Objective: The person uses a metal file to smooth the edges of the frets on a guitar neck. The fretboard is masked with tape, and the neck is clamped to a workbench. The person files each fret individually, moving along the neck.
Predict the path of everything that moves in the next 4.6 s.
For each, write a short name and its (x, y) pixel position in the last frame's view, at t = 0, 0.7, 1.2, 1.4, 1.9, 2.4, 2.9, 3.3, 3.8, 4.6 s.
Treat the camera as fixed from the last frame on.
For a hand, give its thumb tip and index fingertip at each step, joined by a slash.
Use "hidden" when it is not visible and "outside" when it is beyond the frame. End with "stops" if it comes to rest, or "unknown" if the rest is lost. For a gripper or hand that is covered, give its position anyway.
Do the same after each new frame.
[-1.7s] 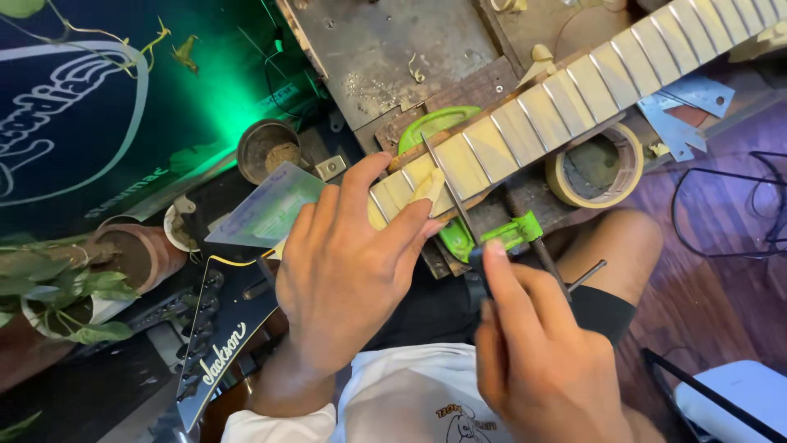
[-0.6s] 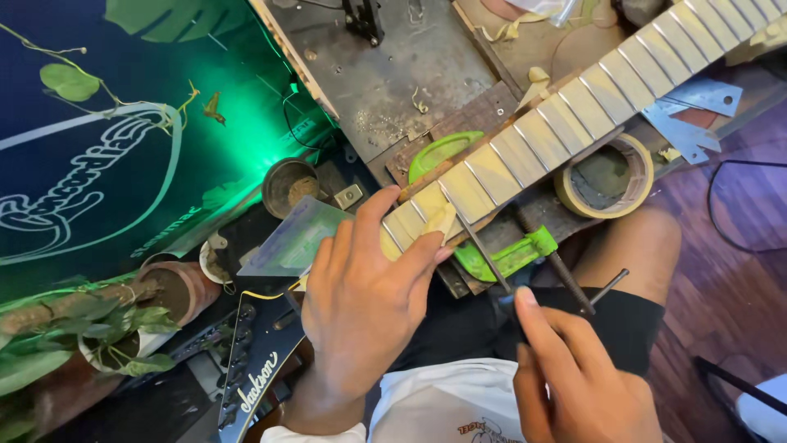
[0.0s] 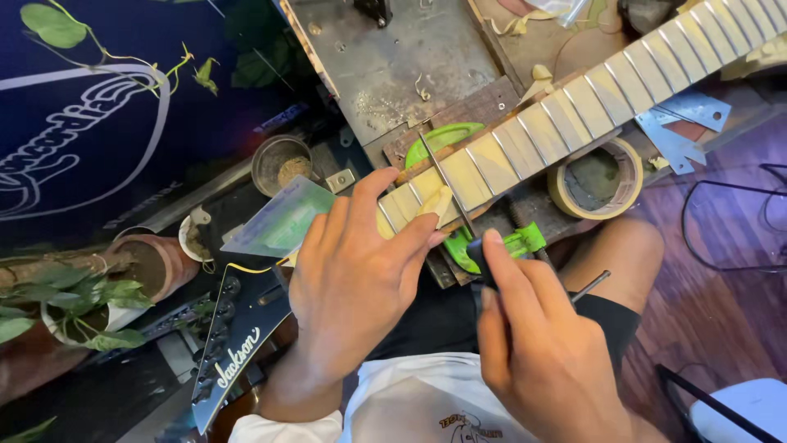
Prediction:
metal file with black and blue handle: (467, 225) (492, 271) (467, 224) (495, 268) (465, 217) (479, 241) (507, 289) (501, 280) (506, 284) (489, 255)
small folded piece of masking tape: (437, 203) (435, 202) (435, 199) (436, 201) (436, 199) (439, 209) (439, 209) (438, 206) (449, 216) (435, 199)
right hand: (495, 309)/(498, 247) (509, 334)/(506, 278) (491, 304)/(494, 244) (513, 326)/(515, 269) (488, 292)/(489, 233) (504, 314)/(493, 259) (537, 340)/(515, 299) (521, 336)/(514, 285) (521, 339)/(522, 286) (510, 324)/(505, 266)

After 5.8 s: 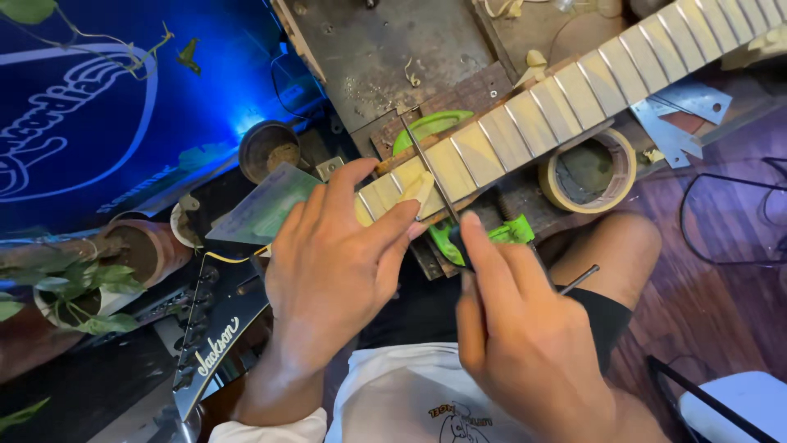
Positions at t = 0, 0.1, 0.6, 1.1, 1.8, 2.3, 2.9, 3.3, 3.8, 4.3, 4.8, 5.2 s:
metal file with black and blue handle: (451, 210) (458, 205) (488, 258) (457, 214) (483, 232) (452, 212) (482, 277) (488, 274) (484, 260) (454, 212) (446, 197) (442, 194)
right hand: (476, 281)/(474, 218) (489, 278)/(483, 215) (515, 306)/(501, 254) (486, 278)/(477, 221) (509, 298)/(499, 243) (475, 286)/(466, 230) (507, 337)/(486, 286) (504, 334)/(488, 285) (501, 330)/(492, 270) (478, 294)/(470, 233) (468, 279)/(458, 220) (459, 270)/(452, 214)

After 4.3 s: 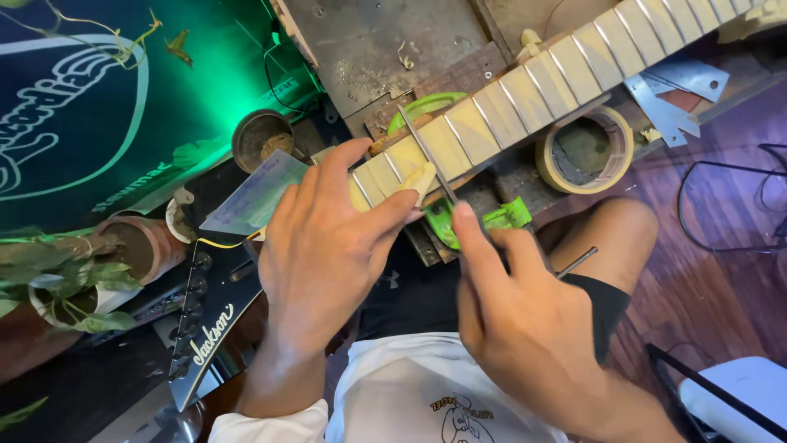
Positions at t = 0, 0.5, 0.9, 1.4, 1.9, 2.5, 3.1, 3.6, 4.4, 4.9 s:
metal file with black and blue handle: (449, 196) (440, 180) (436, 177) (475, 163) (475, 250) (496, 264) (471, 236) (445, 184) (483, 264) (463, 218)
small folded piece of masking tape: (421, 180) (416, 175) (415, 178) (416, 178) (415, 189) (427, 196) (421, 186) stops
left hand: (415, 211)/(411, 199) (417, 209)/(409, 196) (417, 213)/(410, 201) (414, 210)/(408, 199) (409, 215)/(408, 205) (381, 226)/(421, 210) (378, 228)/(413, 205) (382, 220)/(414, 202) stops
right hand: (474, 278)/(464, 216) (463, 263)/(452, 202) (454, 254)/(447, 197) (487, 252)/(493, 184) (494, 310)/(491, 268) (511, 321)/(509, 271) (487, 298)/(483, 243) (468, 273)/(469, 208) (501, 322)/(478, 271) (492, 285)/(463, 232)

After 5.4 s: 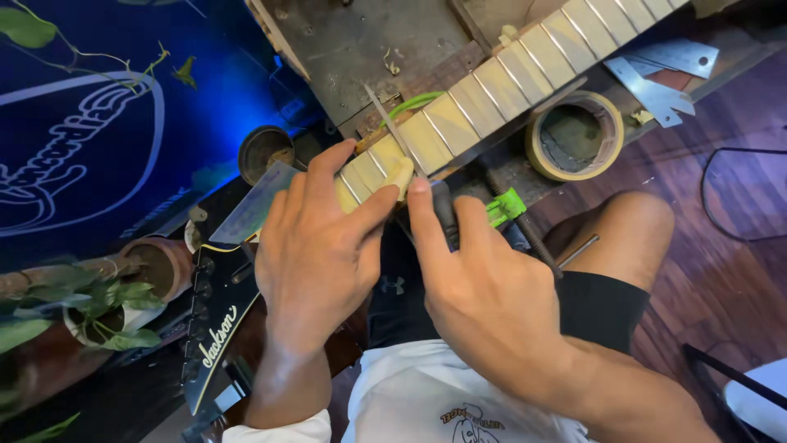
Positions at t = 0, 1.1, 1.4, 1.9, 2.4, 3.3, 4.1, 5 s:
metal file with black and blue handle: (419, 172) (457, 241) (466, 235) (454, 211) (459, 228) (456, 230) (491, 223) (458, 207)
left hand: (377, 216)/(397, 195) (388, 203)/(388, 193) (379, 209)/(396, 194) (377, 214)/(400, 191) (382, 211)/(398, 199) stops
right hand: (458, 251)/(428, 189) (488, 298)/(460, 252) (502, 288)/(475, 249) (476, 272)/(471, 221) (487, 288)/(473, 243) (476, 286)/(471, 235) (521, 278)/(522, 218) (490, 263)/(474, 214)

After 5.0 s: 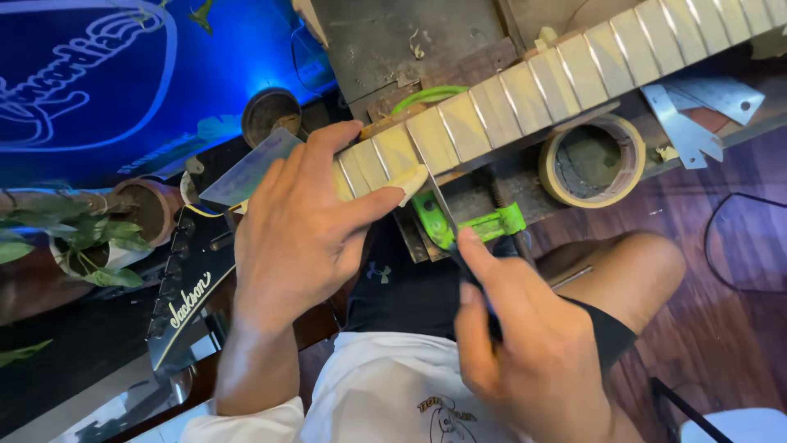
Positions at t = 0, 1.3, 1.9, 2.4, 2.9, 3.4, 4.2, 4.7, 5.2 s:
metal file with black and blue handle: (453, 226) (433, 186) (470, 262) (438, 196) (467, 259) (474, 272) (435, 183) (444, 213) (472, 264)
right hand: (474, 289)/(467, 237) (460, 254)/(456, 203) (491, 308)/(483, 256) (461, 273)/(456, 214) (486, 318)/(478, 265) (502, 328)/(492, 273) (460, 260)/(451, 201) (469, 290)/(460, 230) (499, 321)/(488, 267)

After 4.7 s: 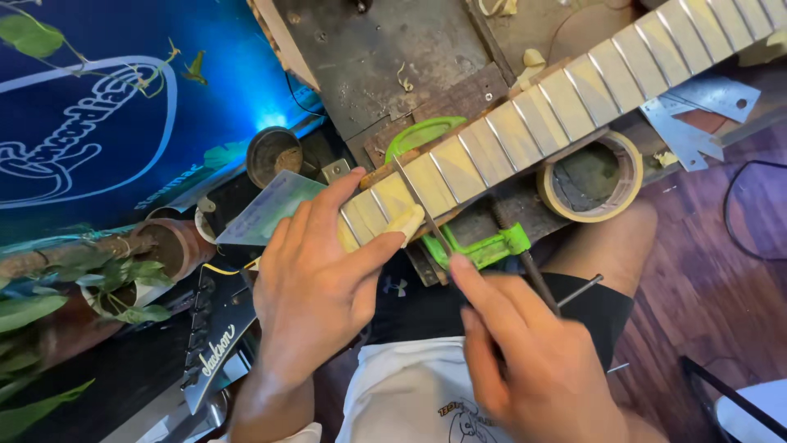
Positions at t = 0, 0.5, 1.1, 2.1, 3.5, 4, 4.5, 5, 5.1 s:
metal file with black and blue handle: (445, 246) (477, 294) (443, 246) (477, 297) (447, 248) (438, 223) (468, 280) (479, 298) (477, 292)
right hand: (477, 319)/(462, 264) (509, 349)/(493, 295) (472, 306)/(461, 257) (494, 354)/(484, 314) (477, 310)/(442, 265) (467, 305)/(453, 248) (482, 338)/(476, 285) (499, 365)/(486, 312) (496, 357)/(484, 304)

